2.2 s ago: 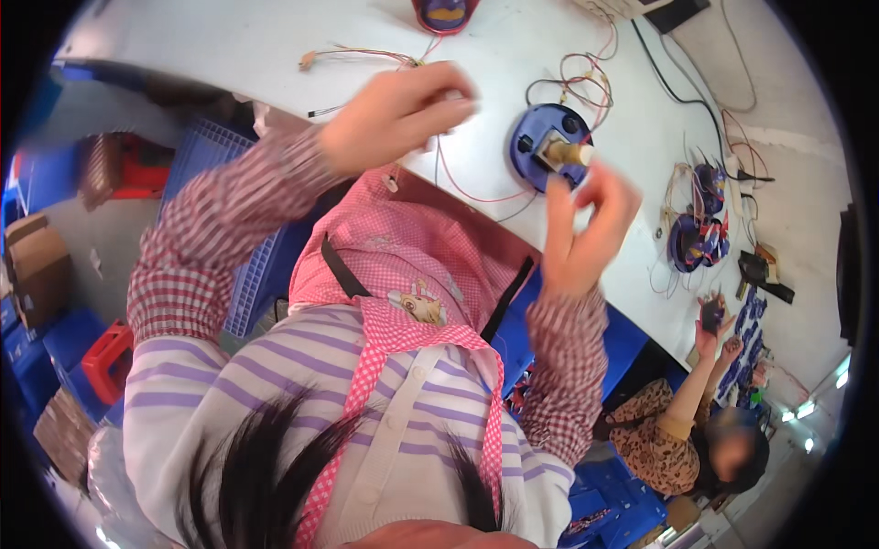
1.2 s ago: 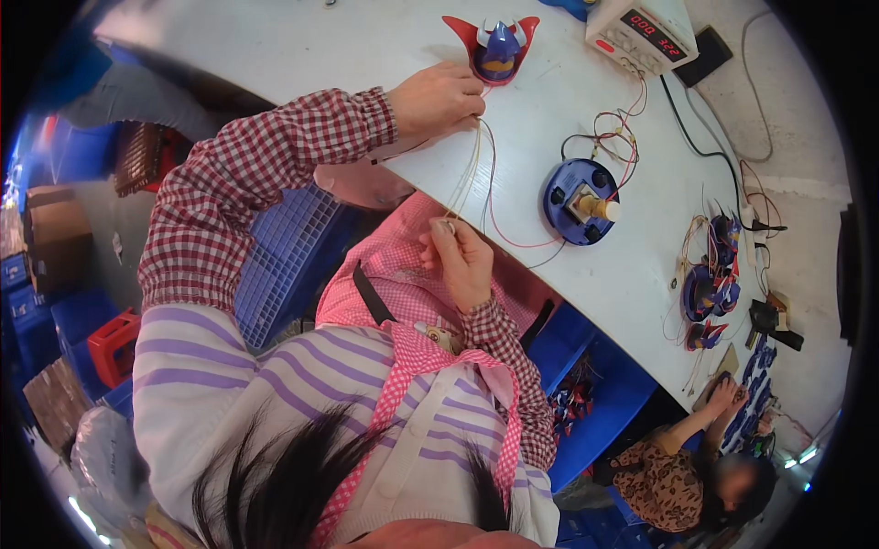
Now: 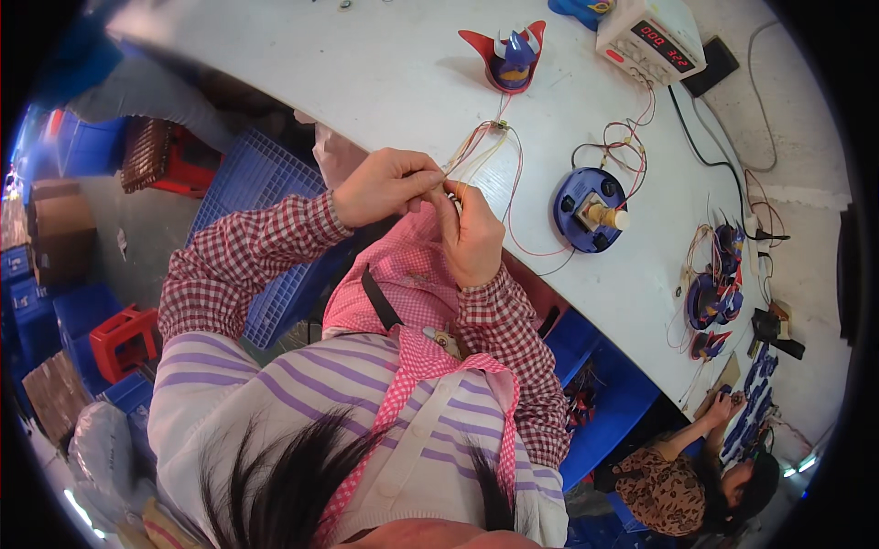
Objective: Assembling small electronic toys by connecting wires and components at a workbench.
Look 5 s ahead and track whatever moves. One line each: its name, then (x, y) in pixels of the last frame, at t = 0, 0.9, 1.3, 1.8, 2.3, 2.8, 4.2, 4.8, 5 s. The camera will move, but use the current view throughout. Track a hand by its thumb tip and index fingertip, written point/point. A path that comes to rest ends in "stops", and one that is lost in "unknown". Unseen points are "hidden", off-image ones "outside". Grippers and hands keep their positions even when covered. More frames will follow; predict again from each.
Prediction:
wire harness with small circuit boards: (488, 140) (485, 142) (484, 140) (493, 137) (490, 137) (489, 133) (504, 134) stops
left hand: (434, 178)/(440, 189) (487, 124)/(487, 113) (484, 124)/(485, 114) (436, 201)/(436, 178) (445, 197)/(450, 168) (439, 193)/(451, 177) unknown
right hand: (439, 198)/(451, 186) (437, 202)/(439, 203) (441, 196)/(442, 199) (460, 186)/(455, 193) (477, 190)/(468, 194) (496, 224)/(517, 200) (470, 219)/(475, 208) (467, 218)/(470, 207) (464, 218)/(467, 206)

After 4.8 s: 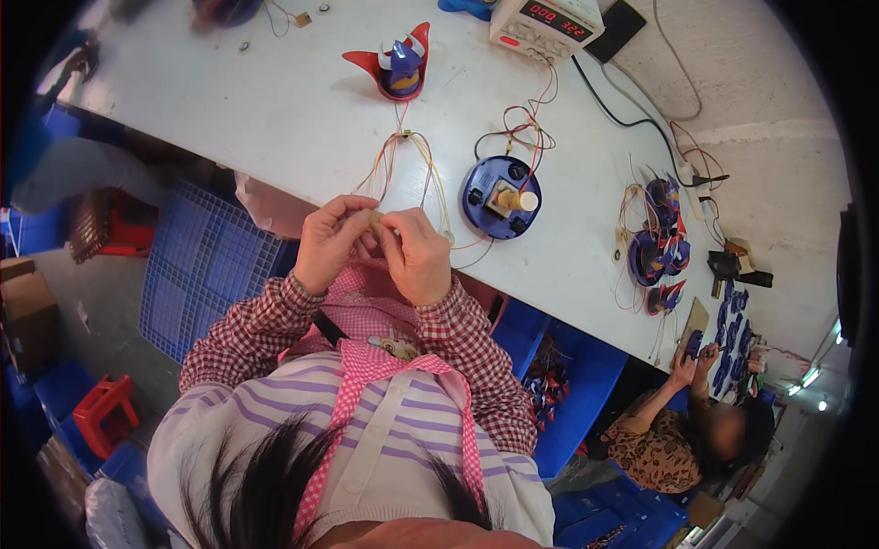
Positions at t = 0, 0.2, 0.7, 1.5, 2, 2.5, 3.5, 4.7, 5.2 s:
battery test plug with yellow handle: (512, 199) (512, 199) (512, 199) (578, 197) (538, 195) stops
purple horned toy head with red collar: (397, 67) (397, 67) (397, 67) (397, 67) (408, 62) (472, 125) (146, 90) hidden hidden
round blue toy base: (500, 196) (500, 196) (500, 196) (500, 196) (500, 196) (487, 206) (145, 106) hidden hidden
wire harness with small circuit boards: (401, 148) (402, 147) (405, 148) (405, 148) (390, 146) (488, 182) hidden hidden hidden
left hand: (366, 218)/(376, 205) (365, 218)/(376, 206) (381, 210)/(381, 156) (458, 212)/(455, 137) (419, 87)/(385, 59) (467, 146)/(473, 128) (143, 94)/(143, 85) (590, 254)/(591, 219) (609, 246)/(602, 211)
right hand: (387, 233)/(386, 222) (385, 233)/(384, 222) (476, 247)/(506, 225) (579, 189)/(589, 187) (406, 151)/(405, 122) (506, 200)/(514, 183) (411, 189)/(422, 173) (607, 248)/(610, 252) (612, 253)/(611, 246)

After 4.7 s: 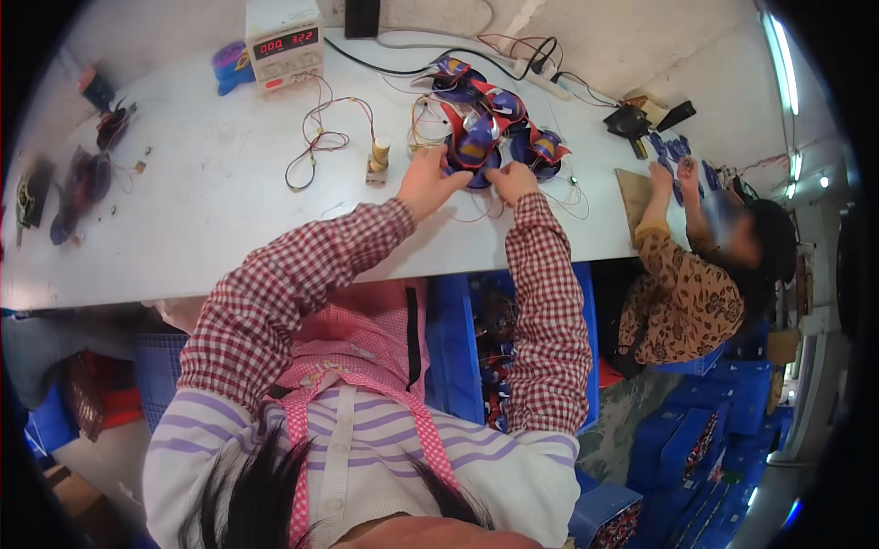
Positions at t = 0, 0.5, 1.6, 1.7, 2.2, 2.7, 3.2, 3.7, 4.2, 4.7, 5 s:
battery test plug with yellow handle: (378, 165) (378, 165) (378, 165) (378, 165) (378, 165) (399, 116) (355, 158) stops
purple horned toy head with red collar: (474, 140) (494, 141) (218, 175) (215, 170) (194, 131) (183, 140) stops
round blue toy base: (475, 170) (476, 173) (436, 170) (400, 184) (354, 173) (336, 173) (344, 173) (341, 178) (346, 172) stops
wire harness with small circuit boards: hidden hidden (272, 240) (252, 231) (217, 196) (218, 198) (218, 198) (218, 198) (218, 198) (219, 208) (221, 206)
left hand: (463, 175)/(446, 149) (485, 162)/(462, 141) (232, 208)/(231, 149) (231, 204)/(221, 166) (203, 155)/(185, 154) (283, 172)/(277, 155) (326, 169)/(324, 160) (310, 163)/(310, 155) (163, 238)/(158, 223) (195, 314)/(185, 294) (204, 304)/(199, 286)
right hand: (492, 169)/(502, 174) (494, 167)/(492, 164) (475, 172)/(473, 156) (443, 181)/(438, 165) (401, 170)/(411, 157) (390, 118)/(398, 113) (347, 172)/(350, 150) (346, 178)/(349, 152) (246, 220)/(238, 200) (209, 196)/(216, 190) (211, 196)/(219, 190)

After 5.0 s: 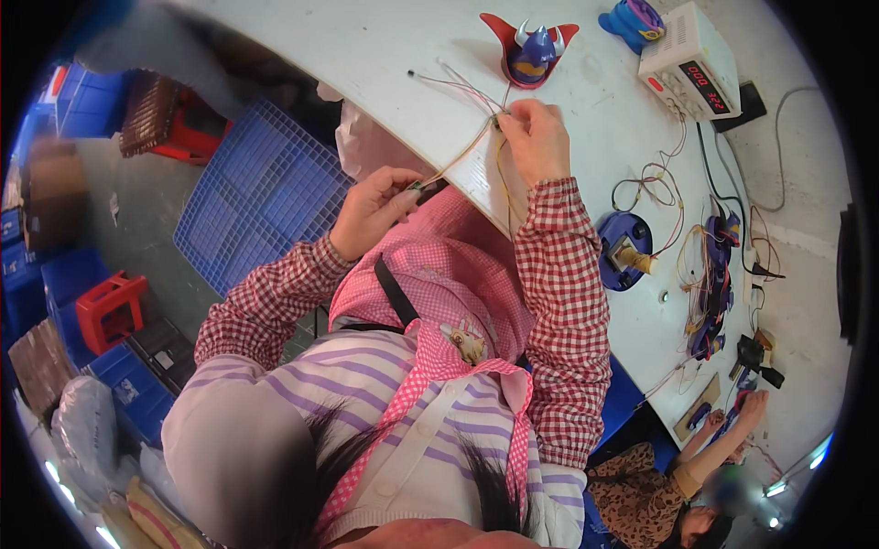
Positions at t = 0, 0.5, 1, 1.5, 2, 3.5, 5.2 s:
wire harness with small circuit boards: (492, 122) (497, 119) (499, 122) (499, 120) (489, 123) (494, 118) (514, 122)
left hand: (412, 202)/(417, 177) (449, 224)/(458, 196) (446, 221)/(462, 200) (436, 177)/(454, 145) (494, 114)/(498, 106) (418, 198)/(430, 194) (465, 213)/(467, 215)
right hand: (502, 119)/(510, 118) (469, 207)/(475, 199) (472, 219)/(476, 211) (534, 247)/(544, 233) (539, 237)/(546, 231) (541, 231)/(552, 223) (485, 233)/(486, 221)

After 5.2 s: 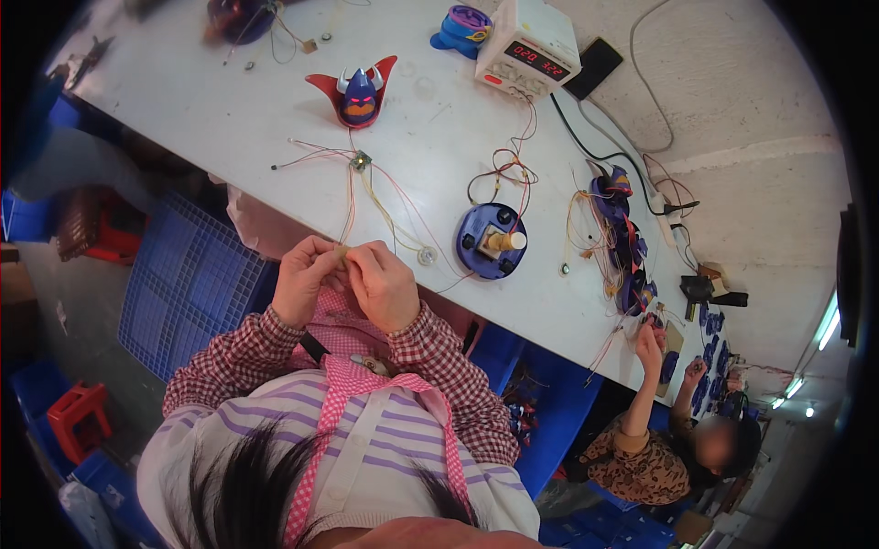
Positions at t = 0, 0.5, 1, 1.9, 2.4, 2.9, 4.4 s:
battery test plug with yellow handle: (501, 242) (501, 242) (501, 242) (502, 237) (523, 236) (543, 212) (542, 212)
purple horned toy head with red collar: (357, 96) (357, 96) (357, 96) (357, 96) (357, 96) (357, 96) (499, 213)
wire harness with small circuit boards: (360, 162) (359, 162) (361, 162) (357, 164) (357, 164) (357, 164) (474, 265)

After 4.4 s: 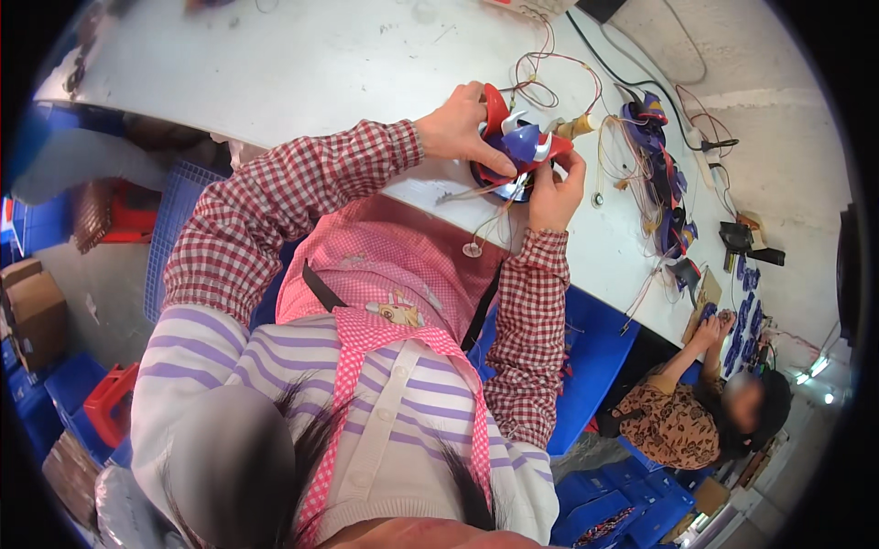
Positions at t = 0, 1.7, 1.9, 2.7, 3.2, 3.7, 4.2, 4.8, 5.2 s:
battery test plug with yellow handle: (573, 128) (573, 128) (573, 128) (573, 128) (573, 128) (573, 128) (573, 128) (573, 139) (510, 142)
purple horned toy head with red collar: (519, 139) (165, 16) stops
purple horned toy head with red collar: hidden (650, 113) (650, 113) (663, 87) (820, 170) outside (363, 29) stops
round blue toy base: hidden (639, 129) (639, 129) (635, 121) (758, 223) (648, 253) (475, 154) stops
left hand: (496, 161)/(496, 120) (624, 87)/(626, 71) (662, 121)/(650, 86) (688, 103)/(664, 80) (827, 185)/(820, 141) unknown
right hand: (539, 159)/(557, 147) (664, 135)/(670, 132) (661, 139)/(667, 137) (657, 114)/(664, 116) (778, 230)/(782, 213) (686, 217)/(677, 193) (496, 118)/(486, 110) (576, 133)/(589, 125) (513, 142)/(519, 130)

